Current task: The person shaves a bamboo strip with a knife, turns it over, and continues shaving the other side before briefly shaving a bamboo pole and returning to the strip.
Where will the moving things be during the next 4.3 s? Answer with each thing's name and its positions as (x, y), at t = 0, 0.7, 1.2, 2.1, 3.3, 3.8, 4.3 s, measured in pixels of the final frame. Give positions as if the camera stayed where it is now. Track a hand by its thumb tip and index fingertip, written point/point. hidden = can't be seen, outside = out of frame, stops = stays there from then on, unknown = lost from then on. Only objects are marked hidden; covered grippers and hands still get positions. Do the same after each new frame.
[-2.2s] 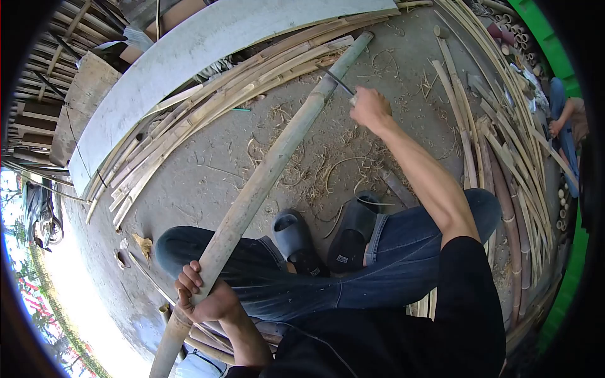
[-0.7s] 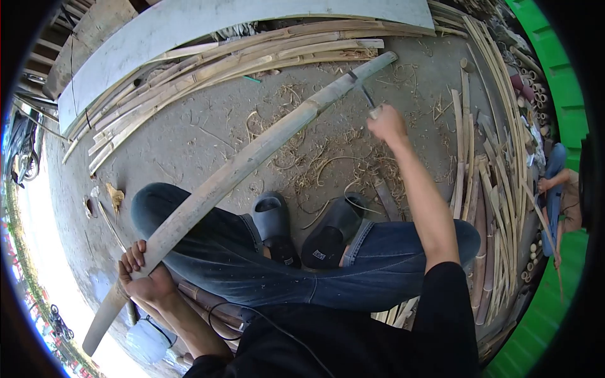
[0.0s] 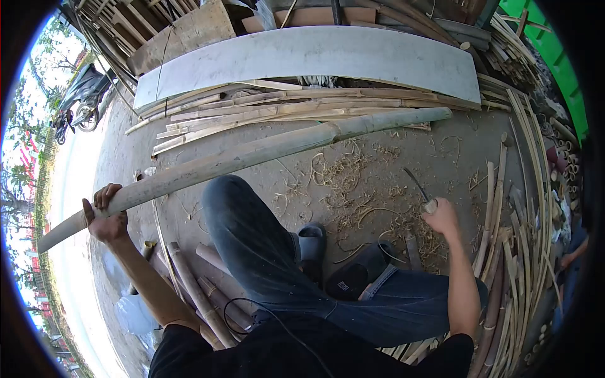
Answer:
curved knife with wooden handle: (424, 196) (378, 259) (383, 239) (407, 216) (413, 222) (402, 167) (372, 187)
wide grey-green bamboo strip: (232, 161) (498, 120) hidden hidden hidden hidden hidden
yellow-brown bamboo strip: hidden hidden hidden (311, 104) (312, 175) (300, 187) (305, 180)
left hand: (84, 200)/(96, 208) (504, 98)/(509, 123) (486, 163)/(476, 146) (292, 111)/(289, 103) (277, 196)/(252, 174) (260, 205)/(244, 195) (248, 194)/(238, 187)
right hand: (425, 215)/(433, 207) (363, 261)/(374, 244) (373, 260)/(381, 255) (406, 234)/(418, 226) (398, 239)/(416, 232) (397, 182)/(408, 184) (376, 204)/(384, 202)

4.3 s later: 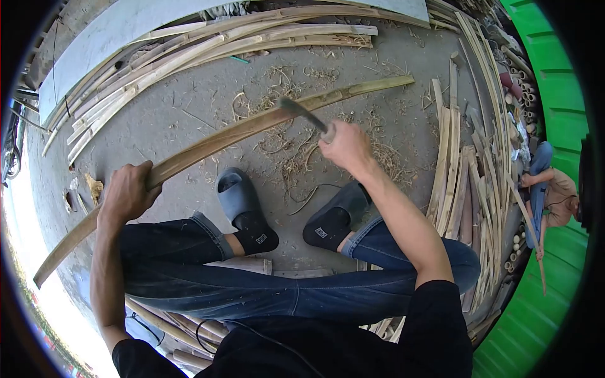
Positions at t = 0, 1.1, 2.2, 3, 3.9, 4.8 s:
curved knife with wooden handle: (315, 122) (381, 113) (334, 146) (329, 147) stops
yellow-brown bamboo strip: (225, 138) (236, 131) (251, 144) (237, 150) stops
left hand: (159, 183)/(146, 179) (158, 190)/(147, 182) (231, 159)/(234, 142) (230, 136)/(227, 130) (240, 144)/(235, 140) (255, 164)/(262, 153)
right hand: (325, 142)/(334, 138) (372, 117)/(375, 116) (339, 126)/(338, 126) (333, 128)/(331, 128) (329, 128)/(329, 128) (326, 131)/(326, 130)

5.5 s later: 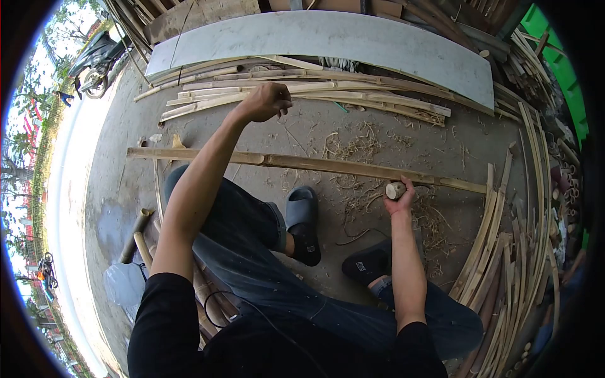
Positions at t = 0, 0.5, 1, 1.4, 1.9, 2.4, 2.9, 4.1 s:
curved knife with wooden handle: (396, 190) (409, 186) (411, 184) (411, 183) (417, 183) (423, 183) (419, 183) (406, 192)
yellow-brown bamboo strip: (314, 164) (325, 153) (325, 148) (324, 147) (324, 146) (328, 143) (327, 146) (313, 129)
left hand: (289, 103)/(285, 105) (286, 126)/(265, 151) (287, 144)/(281, 154) (283, 144)/(283, 151) (272, 149)/(273, 154) (112, 146)/(94, 152) (311, 149)/(315, 159) (217, 101)/(229, 124)
right hand: (403, 176)/(401, 176) (416, 173)/(415, 173) (420, 171)/(417, 171) (421, 172)/(417, 170) (425, 171)/(423, 170) (433, 170)/(430, 168) (431, 170)/(427, 168) (385, 201)/(385, 204)

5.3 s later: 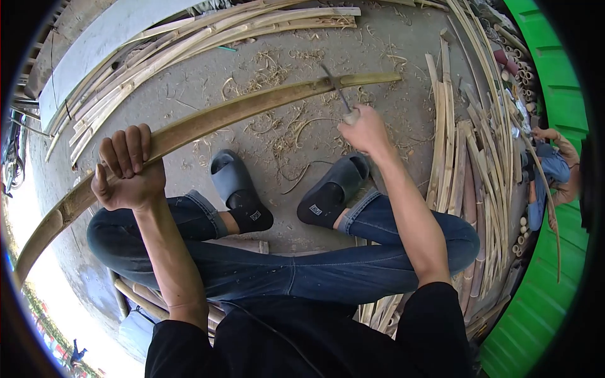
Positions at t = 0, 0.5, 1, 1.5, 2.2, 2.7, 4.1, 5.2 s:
curved knife with wooden handle: (343, 100) (328, 99) (367, 97) (361, 115) (348, 128) (335, 137) (307, 147) (271, 146)
yellow-brown bamboo strip: (213, 119) (216, 125) (203, 123) (206, 130) (216, 136) (225, 133) (239, 131) (229, 127)
thin bamboo sliver: hidden hidden hidden hidden hidden hidden (369, 99) (360, 89)
left hand: (96, 169)/(116, 177) (76, 216)/(89, 203) (72, 174)/(88, 164) (80, 169)/(99, 165) (75, 188)/(89, 186) (78, 179)/(91, 188) (132, 170)/(171, 154) (45, 235)/(56, 204)
right hand: (344, 123)/(352, 117) (344, 124)/(349, 115) (368, 111)/(374, 103) (353, 135)/(361, 135) (344, 150)/(353, 148) (326, 160)/(331, 164) (301, 174)/(311, 170) (282, 175)/(295, 164)

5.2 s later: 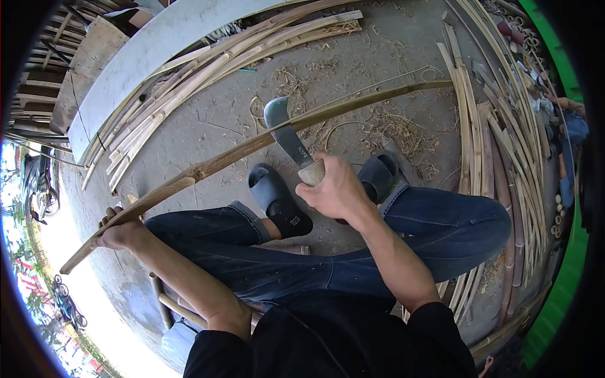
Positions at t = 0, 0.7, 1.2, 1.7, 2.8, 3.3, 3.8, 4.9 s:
curved knife with wooden handle: (298, 153) (235, 173) (264, 171) (292, 117) (223, 160) (210, 191) (118, 271) (465, 68)
yellow-brown bamboo strip: (260, 142) (216, 165) (186, 188) (184, 185) (212, 143) (279, 98) (319, 52) (167, 100)
thin bamboo sliver: (364, 90) (299, 85) (303, 106) (366, 89) (335, 57) (318, 56) (285, 154) (421, 36)
left hand: (91, 247)/(103, 221) (92, 268)/(97, 238) (100, 288)/(104, 253) (109, 285)/(122, 248) (176, 182)/(186, 171) (260, 132)/(261, 126) (306, 70)/(310, 68) (66, 207)/(69, 181)
right hand: (311, 177)/(321, 166) (252, 212)/(257, 200) (267, 209)/(273, 201) (294, 172)/(307, 160) (247, 203)/(260, 200) (224, 234)/(243, 214) (148, 294)/(165, 284) (450, 75)/(451, 77)

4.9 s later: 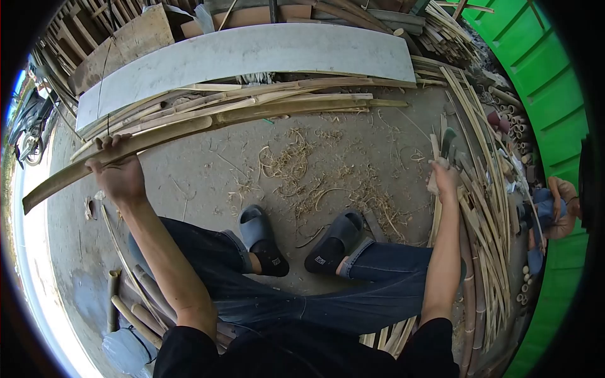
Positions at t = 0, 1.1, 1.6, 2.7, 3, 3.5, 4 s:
curved knife with wooden handle: (444, 156) (298, 169) (285, 202) (316, 117) (315, 131) (336, 140) (297, 200)
yellow-brown bamboo strip: (217, 120) (219, 215) (219, 238) (259, 123) (272, 133) (274, 138) (271, 182)
left hand: (85, 160)/(100, 139) (96, 306)/(107, 293) (126, 330)/(124, 311) (212, 258)/(241, 202) (385, 239)/(428, 218) (180, 165)/(204, 163) (178, 185)/(199, 198)
right hand: (431, 161)/(431, 163) (311, 194)/(311, 175) (314, 224)/(309, 204) (316, 102)/(312, 103) (315, 118)/(312, 120) (336, 122)/(330, 123) (299, 227)/(311, 204)

